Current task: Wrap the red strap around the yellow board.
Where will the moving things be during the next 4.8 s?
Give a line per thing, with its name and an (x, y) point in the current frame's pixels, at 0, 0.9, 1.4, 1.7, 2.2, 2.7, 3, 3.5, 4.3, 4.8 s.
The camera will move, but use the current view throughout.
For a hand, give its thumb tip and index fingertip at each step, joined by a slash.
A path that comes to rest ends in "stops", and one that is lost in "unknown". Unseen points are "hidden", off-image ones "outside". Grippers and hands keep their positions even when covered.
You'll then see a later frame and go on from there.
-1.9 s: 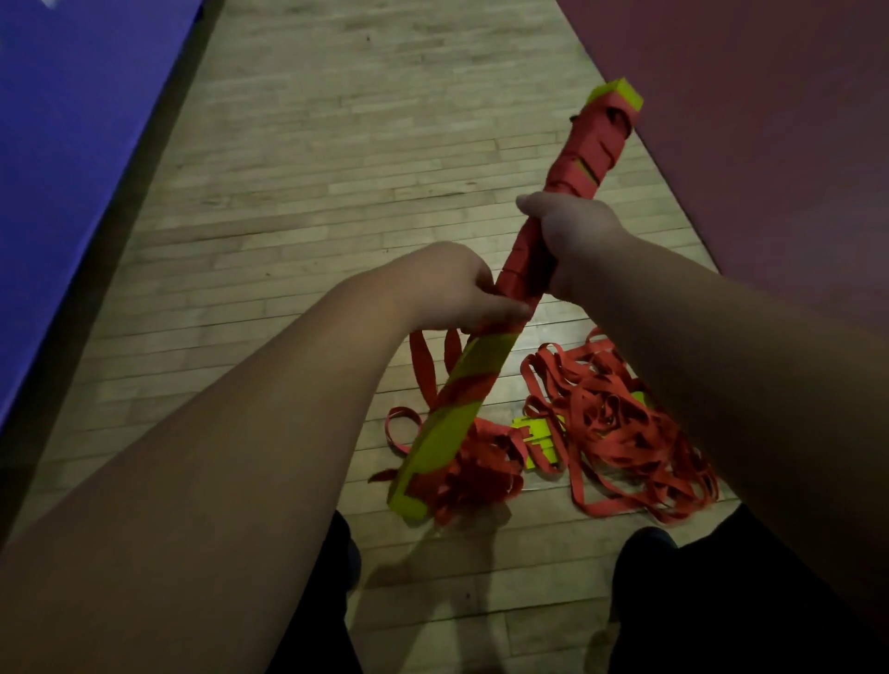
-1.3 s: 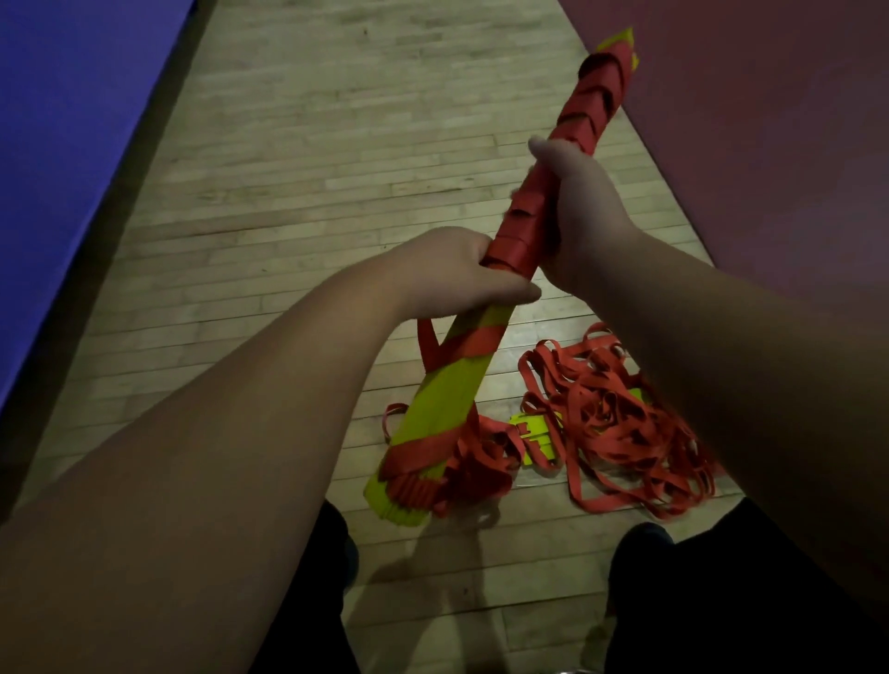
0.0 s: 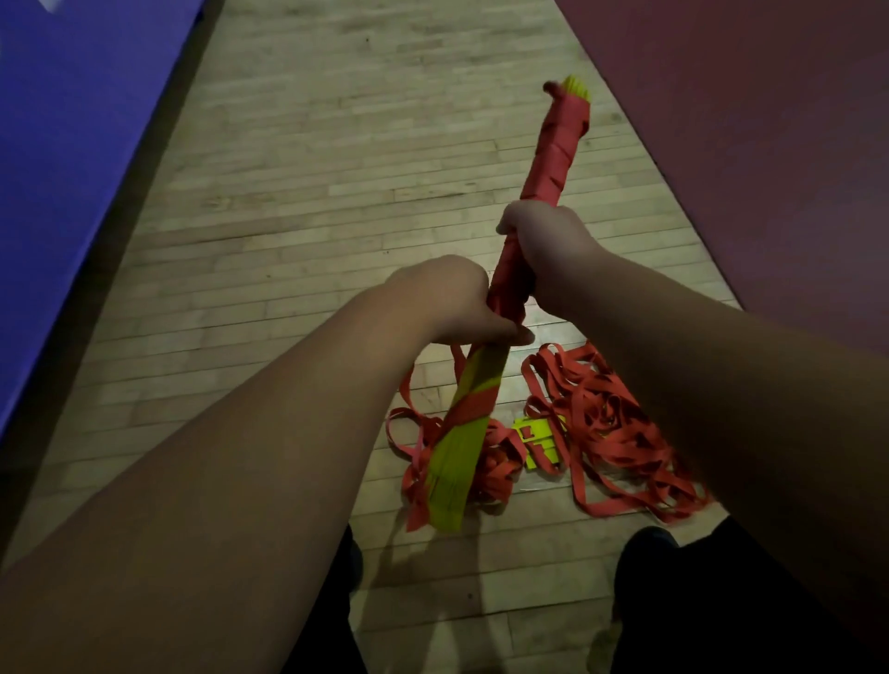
bundle of yellow boards: (507, 302) (511, 280) (503, 276) (517, 289) (512, 294) (460, 186) (410, 123) (407, 166) (407, 147) (406, 130)
long red strap: (433, 372) (423, 380) (425, 366) (442, 354) (436, 369) (418, 335) (387, 341) (370, 373) (373, 344) (379, 342)
left hand: (534, 333)/(470, 332) (541, 317)/(480, 312) (534, 298)/(492, 306) (559, 288)/(524, 297) (547, 311)/(483, 319) (503, 154)/(478, 204) (433, 59)/(434, 144) (433, 108)/(402, 229) (377, 187)/(406, 180) (379, 160)/(400, 207)
right hand: (495, 226)/(516, 229) (493, 198)/(516, 206) (486, 181)/(494, 200) (518, 166)/(519, 171) (504, 187)/(514, 205) (527, 181)/(480, 266) (456, 218)/(392, 270) (440, 296)/(455, 291) (456, 266)/(462, 265) (455, 257)/(466, 253)

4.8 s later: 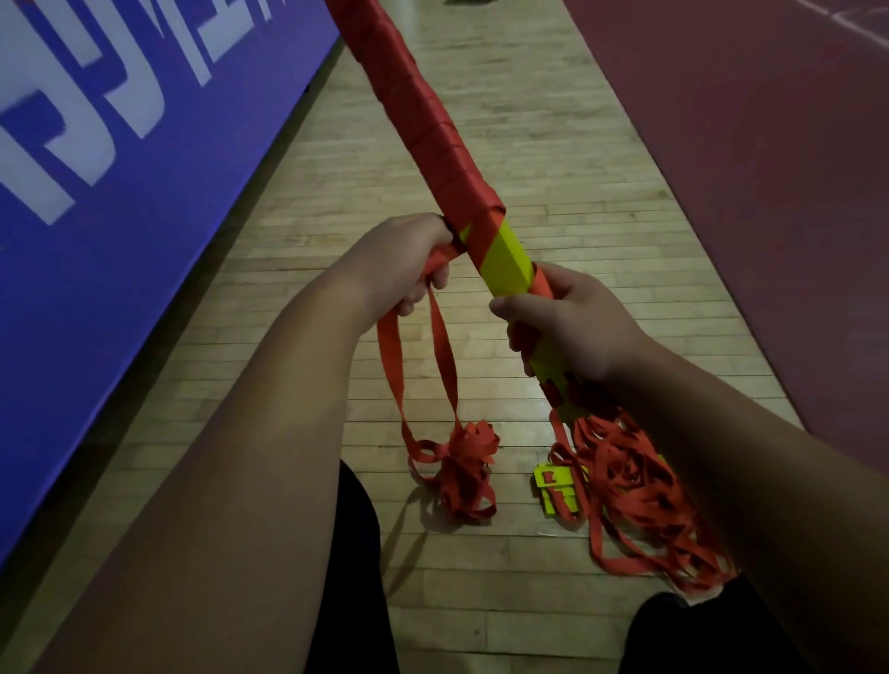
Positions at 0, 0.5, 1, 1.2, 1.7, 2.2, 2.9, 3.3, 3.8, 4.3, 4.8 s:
bundle of yellow boards: (472, 211) (476, 212) (578, 290) (581, 307) (563, 294) (574, 274) (588, 284) (565, 324) (578, 314) (570, 320) (570, 306)
long red strap: (431, 361) (448, 361) (488, 394) (479, 397) (476, 399) (474, 414) (483, 404) (477, 408) (479, 420) stops
left hand: (450, 228)/(460, 262) (503, 226)/(488, 253) (572, 320)/(563, 329) (585, 326)/(552, 349) (533, 333)/(525, 338) (583, 366)/(528, 356) (557, 344)/(550, 346) (530, 339)/(535, 350) (565, 368)/(538, 377) (562, 371)/(534, 365) (561, 368)/(533, 377)
right hand: (498, 303)/(506, 301) (476, 293)/(489, 306) (603, 190)/(560, 224) (589, 209)/(574, 240) (550, 278)/(568, 248) (550, 267)/(602, 231) (563, 234)/(573, 242) (557, 278)/(573, 277) (567, 284)/(607, 253) (563, 264)/(565, 266) (544, 259)/(583, 260)

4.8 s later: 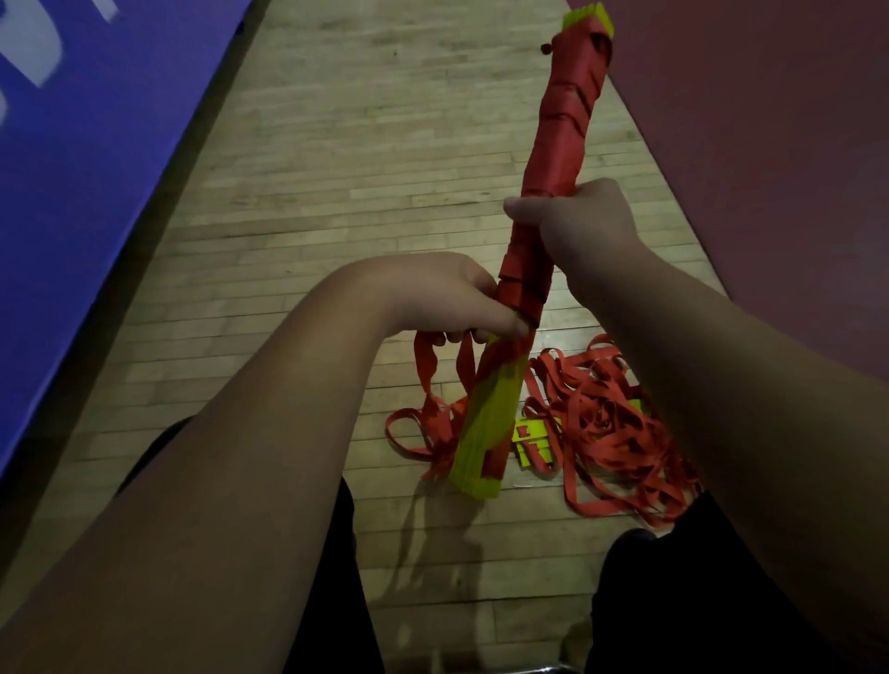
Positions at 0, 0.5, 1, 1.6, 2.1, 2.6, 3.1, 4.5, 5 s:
bundle of yellow boards: (532, 253) (552, 221) (549, 238) (551, 240) (550, 239) (536, 234) (494, 208) (438, 151) (435, 146)
long red strap: (438, 378) (453, 357) (444, 376) (446, 378) (433, 377) (446, 363) (433, 340) (453, 366) (439, 346)
left hand: (523, 320)/(495, 332) (533, 299)/(528, 293) (534, 312)/(532, 295) (517, 307)/(509, 301) (541, 319)/(479, 328) (530, 292)/(511, 308) (525, 226)/(516, 239) (466, 141)/(463, 182) (463, 133)/(460, 177)
right hand: (502, 201)/(544, 201) (542, 128)/(538, 141) (522, 171)/(538, 170) (532, 207)/(551, 187) (528, 193)/(565, 186) (521, 176)/(521, 176) (545, 180)/(497, 196) unknown

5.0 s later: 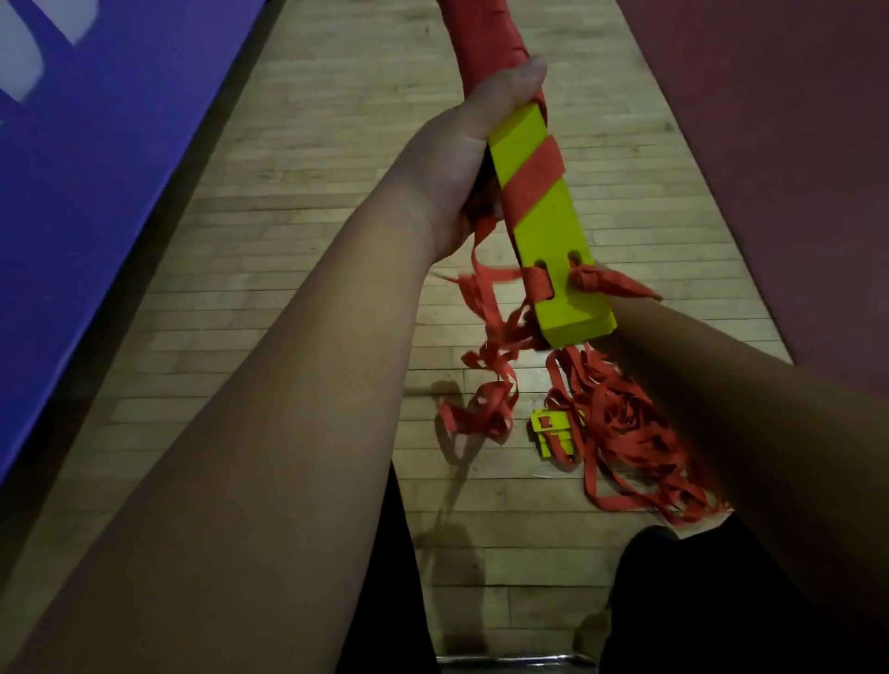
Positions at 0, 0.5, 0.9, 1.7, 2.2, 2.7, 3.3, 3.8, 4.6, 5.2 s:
bundle of yellow boards: (514, 114) (516, 116) (516, 138) (623, 214) (612, 216) (612, 222) (618, 199) (616, 208) (641, 201) (611, 216)
long red strap: (497, 327) (506, 349) (478, 361) (505, 338) (493, 342) (489, 343) (509, 346) (514, 350) (515, 331) (504, 357)
left hand: (546, 101)/(537, 149) (544, 95)/(542, 141) (565, 139)/(543, 170) (634, 263)/(563, 294) (591, 292)/(535, 297) (585, 296)/(533, 307) (601, 290)/(577, 292) (602, 308)/(562, 305) (635, 268)/(602, 283) (612, 326)/(543, 326)

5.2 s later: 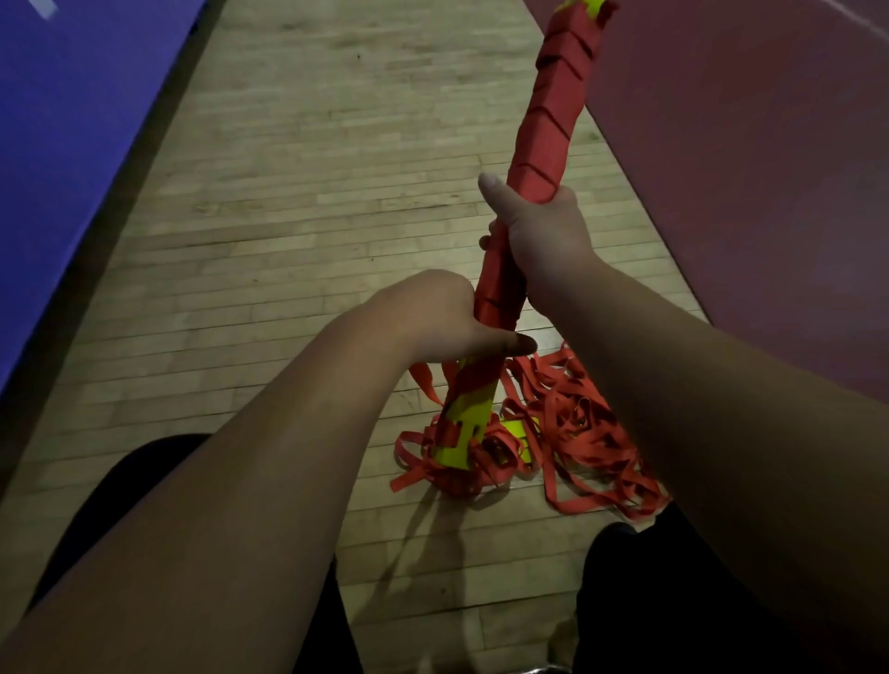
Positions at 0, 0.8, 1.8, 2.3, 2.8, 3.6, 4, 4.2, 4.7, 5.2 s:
bundle of yellow boards: (517, 236) (518, 233) (510, 232) (531, 230) (529, 219) (522, 222) (506, 211) (514, 213) (521, 226) (526, 224)
long red strap: (431, 382) (435, 369) (413, 391) (412, 383) (407, 384) (448, 441) (406, 384) (414, 387) (410, 375) (412, 378)
left hand: (528, 341)/(467, 347) (540, 295)/(516, 312) (511, 338)/(481, 331) (513, 328)/(463, 342) (520, 328)/(480, 336) (506, 357)/(440, 346) (515, 322)/(501, 320) (538, 315)/(494, 334) (509, 323)/(483, 321) (523, 320)/(472, 335)
right hand: (482, 176)/(513, 194) (518, 138)/(502, 160) (494, 150)/(494, 163) (515, 169)/(529, 174) (519, 137)/(513, 154) (496, 156)/(503, 202) (511, 125)/(476, 152) (499, 136)/(484, 165) (513, 164)/(508, 194) (504, 171)/(507, 194)

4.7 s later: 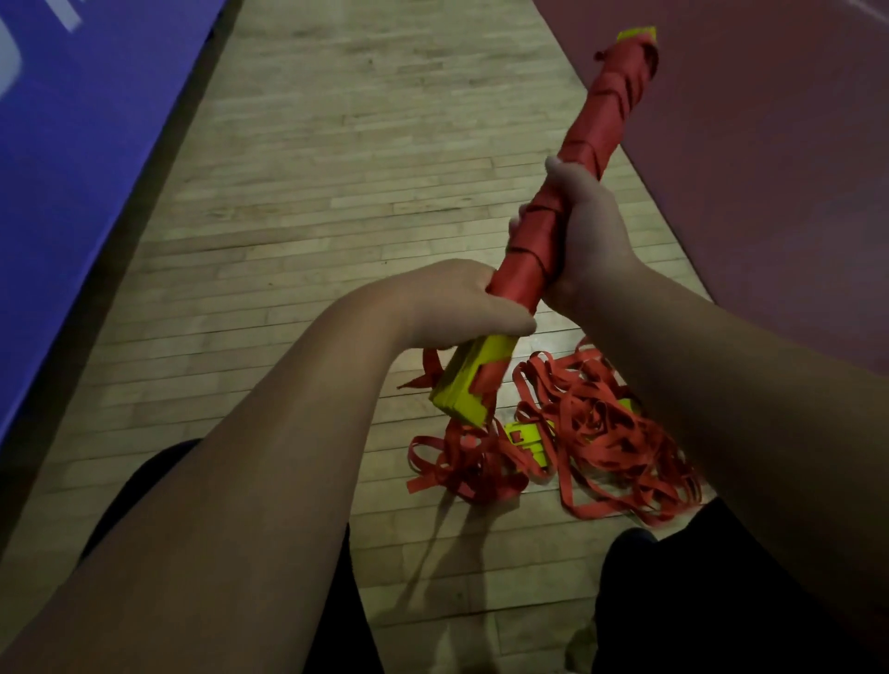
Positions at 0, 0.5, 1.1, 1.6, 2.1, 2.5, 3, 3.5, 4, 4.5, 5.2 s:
bundle of yellow boards: (545, 229) (550, 227) (575, 200) (558, 217) (564, 203) (571, 218) (570, 200) (570, 219) (577, 189) (576, 207) (574, 176)
long red strap: (433, 378) (436, 381) (468, 435) (438, 416) (460, 405) (441, 416) (472, 439) (444, 434) (472, 421) (456, 428) (469, 423)
left hand: (533, 326)/(506, 324) (547, 323)/(494, 339) (551, 296)/(537, 310) (530, 350)/(488, 353) (557, 326)/(526, 338) (538, 370)/(478, 352) (562, 318)/(539, 330) (533, 371)/(464, 351) (547, 313)/(531, 313) (556, 347)/(493, 354) (553, 318)/(537, 317)
right hand: (536, 167)/(530, 197) (527, 175)/(529, 196) (583, 112)/(551, 140) (534, 168)/(539, 194) (553, 121)/(525, 143) (536, 186)/(541, 209) (578, 119)/(544, 151) (548, 171)/(550, 208) (592, 111)/(545, 139) (540, 168)/(547, 199) (569, 122)/(532, 148)

